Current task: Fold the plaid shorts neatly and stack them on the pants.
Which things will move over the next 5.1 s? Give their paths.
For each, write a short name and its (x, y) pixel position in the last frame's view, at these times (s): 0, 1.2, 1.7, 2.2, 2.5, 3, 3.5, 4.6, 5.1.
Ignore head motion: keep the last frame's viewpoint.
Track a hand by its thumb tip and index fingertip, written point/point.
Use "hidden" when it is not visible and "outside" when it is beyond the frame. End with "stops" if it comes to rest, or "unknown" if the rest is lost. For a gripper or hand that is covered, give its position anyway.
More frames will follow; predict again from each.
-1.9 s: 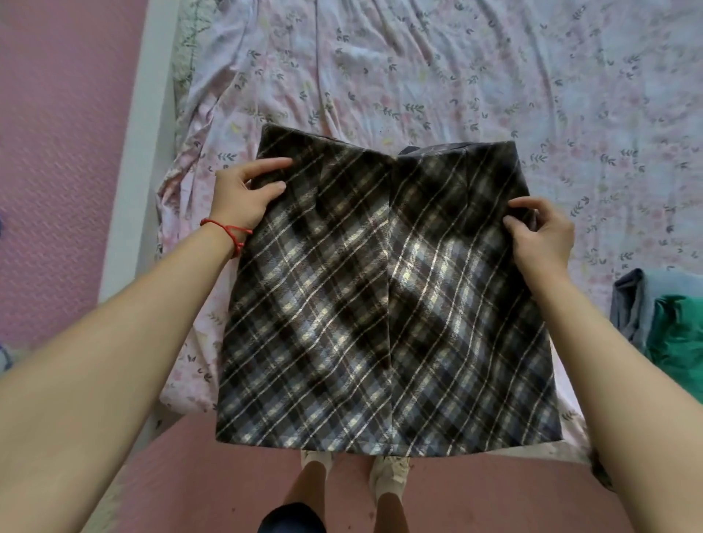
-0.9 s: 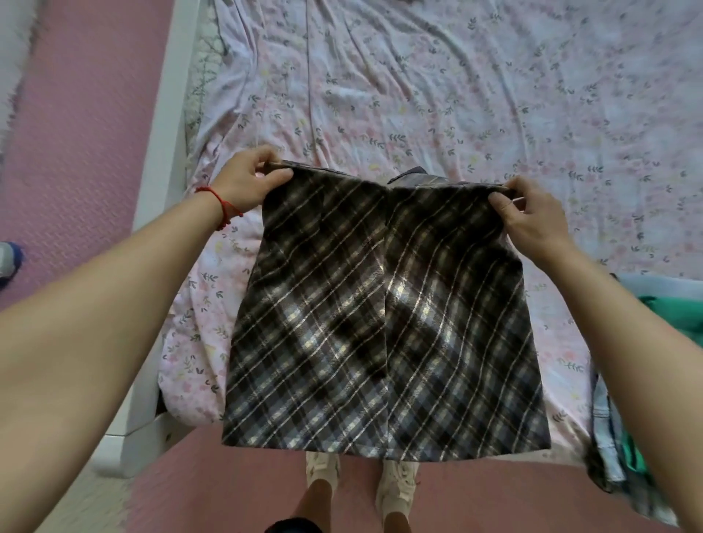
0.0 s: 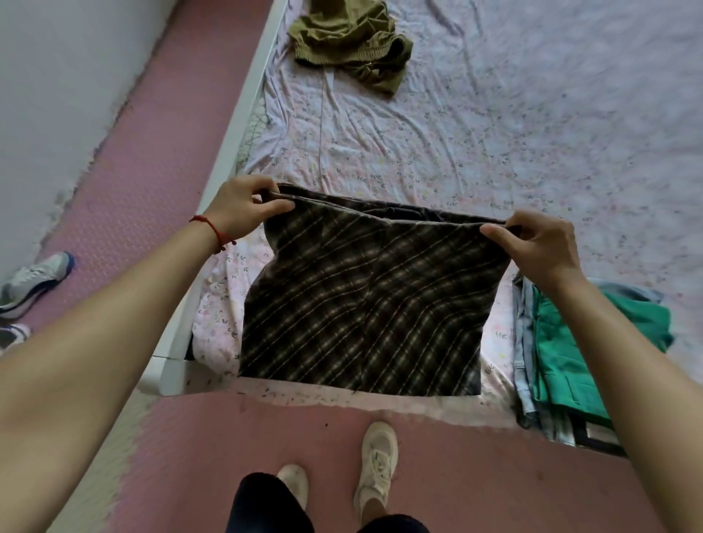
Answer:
brown plaid shorts: (371, 299) outside (327, 386) (345, 325) (357, 314) (358, 317) (357, 309) (366, 275) (365, 274)
left hand: (292, 204)/(280, 207) outside (233, 334)/(221, 333) (284, 234)/(278, 233) (303, 213)/(300, 211) (335, 257)/(334, 232) (347, 306)/(346, 281) (295, 204)/(296, 189) (282, 252)/(274, 231)
right hand: (481, 228)/(501, 240) outside (437, 360)/(457, 371) (429, 249)/(440, 253) (431, 226)/(440, 229) (372, 266)/(379, 244) (354, 302)/(361, 279) (427, 196)/(423, 185) (441, 259)/(441, 244)

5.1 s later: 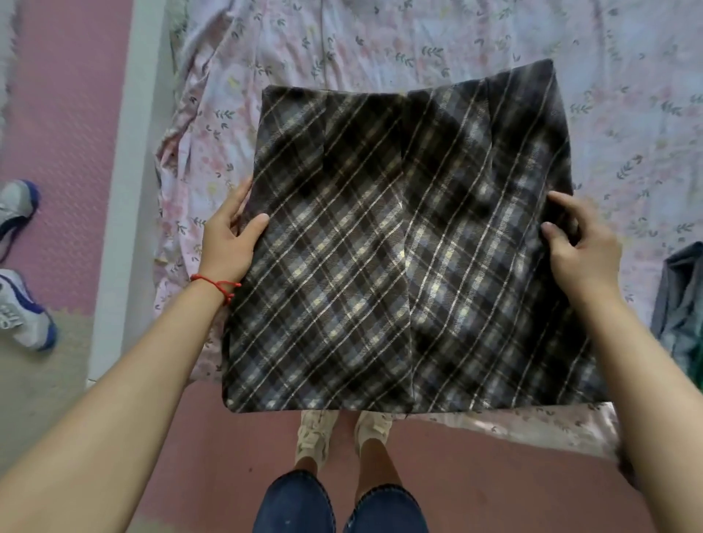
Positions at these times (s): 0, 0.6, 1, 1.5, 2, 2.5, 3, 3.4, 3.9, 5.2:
brown plaid shorts: (406, 251) (407, 253) (397, 265) (387, 275) (386, 277) (393, 282) (456, 283) (520, 284) (514, 252) (495, 241)
left hand: (266, 215)/(249, 176) (265, 218)/(254, 179) (257, 227)/(253, 182) (233, 366)/(245, 353) (251, 260)/(264, 243) (275, 150)/(285, 125) (392, 113)/(400, 80) (562, 116)/(559, 77) (504, 252)/(503, 205) (457, 325)/(425, 270)
right hand: (543, 224)/(546, 194) (489, 320)/(513, 303) (323, 394)/(352, 381) (253, 397)/(274, 387) (253, 398)/(267, 393) (279, 406)/(297, 399) (424, 434)/(449, 430) (572, 419)/(593, 419) (566, 324)/(591, 296) (561, 305)/(575, 278)

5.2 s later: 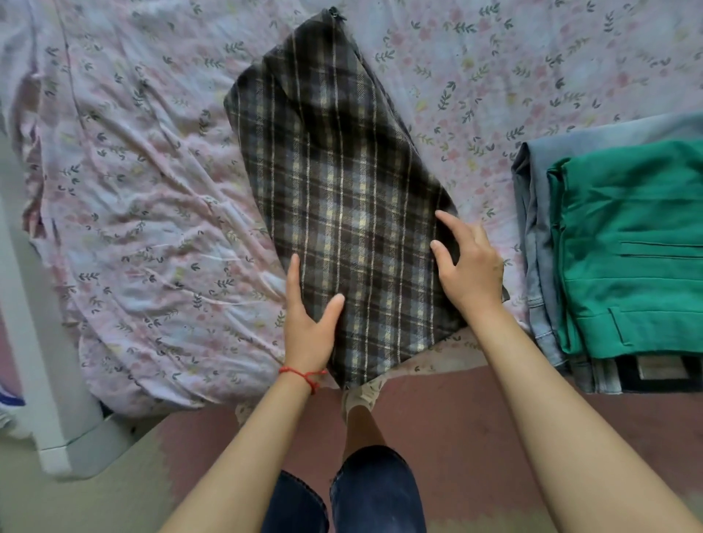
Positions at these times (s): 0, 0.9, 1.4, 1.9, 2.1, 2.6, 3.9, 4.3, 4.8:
brown plaid shorts: (351, 203) (284, 341) (176, 458) (239, 306) (279, 267) (308, 218) (483, 304) outside outside
left hand: (341, 290)/(296, 251) (237, 414)/(230, 377) (197, 425)/(186, 415) (190, 242)/(178, 215) (202, 203)/(200, 182) (319, 232)/(312, 180) (377, 235)/(377, 183) (604, 238)/(614, 179) (619, 246)/(610, 204)
right hand: (434, 240)/(439, 210) (375, 433)/(372, 421) (406, 432)/(394, 427) (411, 251)/(415, 241) (407, 195)/(429, 172) (326, 231)/(324, 187) (528, 308)/(578, 279) outside outside

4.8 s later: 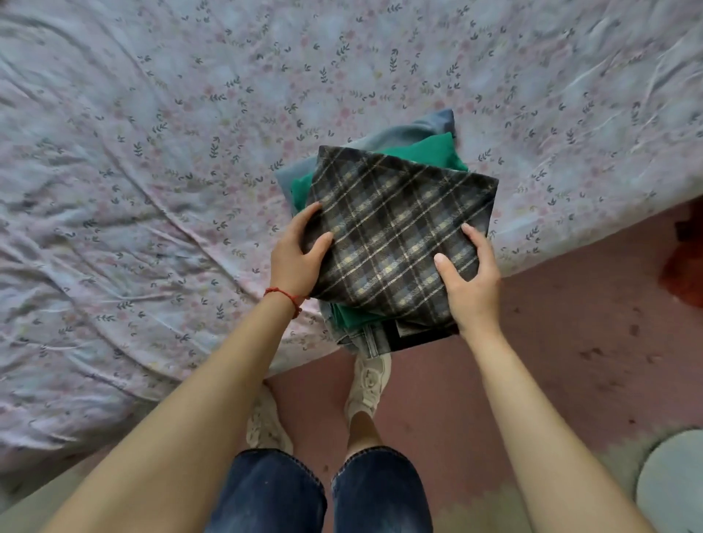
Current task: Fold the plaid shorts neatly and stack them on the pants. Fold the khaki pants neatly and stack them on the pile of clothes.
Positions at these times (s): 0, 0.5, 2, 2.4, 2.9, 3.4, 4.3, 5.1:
brown plaid shorts: (398, 233) (395, 228) (386, 225) (365, 243) (365, 243) (365, 243) hidden hidden
left hand: (331, 234)/(321, 205) (318, 255)/(301, 227) (330, 222)/(303, 185) (333, 273)/(318, 241) (61, 397)/(78, 311) unknown
right hand: (439, 253)/(458, 223) (458, 238)/(481, 206) (418, 281)/(456, 258) (433, 288)/(482, 260) (279, 400)/(371, 280) unknown

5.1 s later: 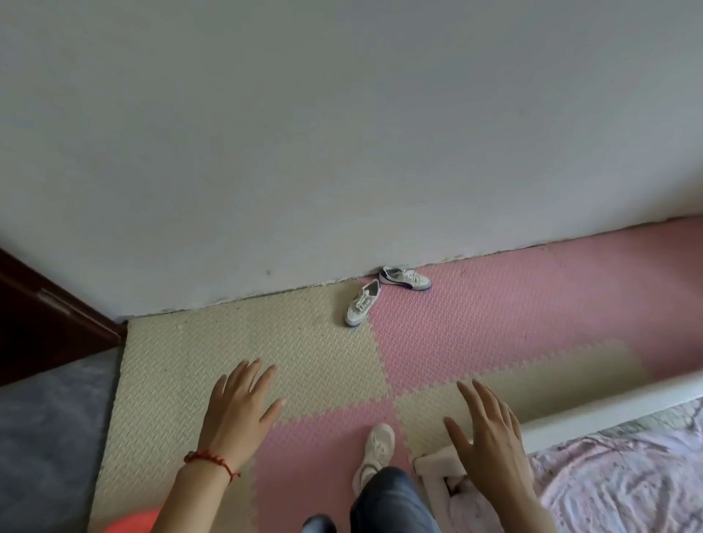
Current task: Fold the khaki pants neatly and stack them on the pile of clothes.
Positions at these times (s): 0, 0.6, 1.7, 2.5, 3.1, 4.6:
left hand: (277, 400)/(267, 387) (384, 234)/(371, 249) (591, 188)/(569, 200) outside outside outside
right hand: (446, 417)/(454, 392) (475, 258)/(484, 254) (643, 255)/(667, 257) outside outside outside

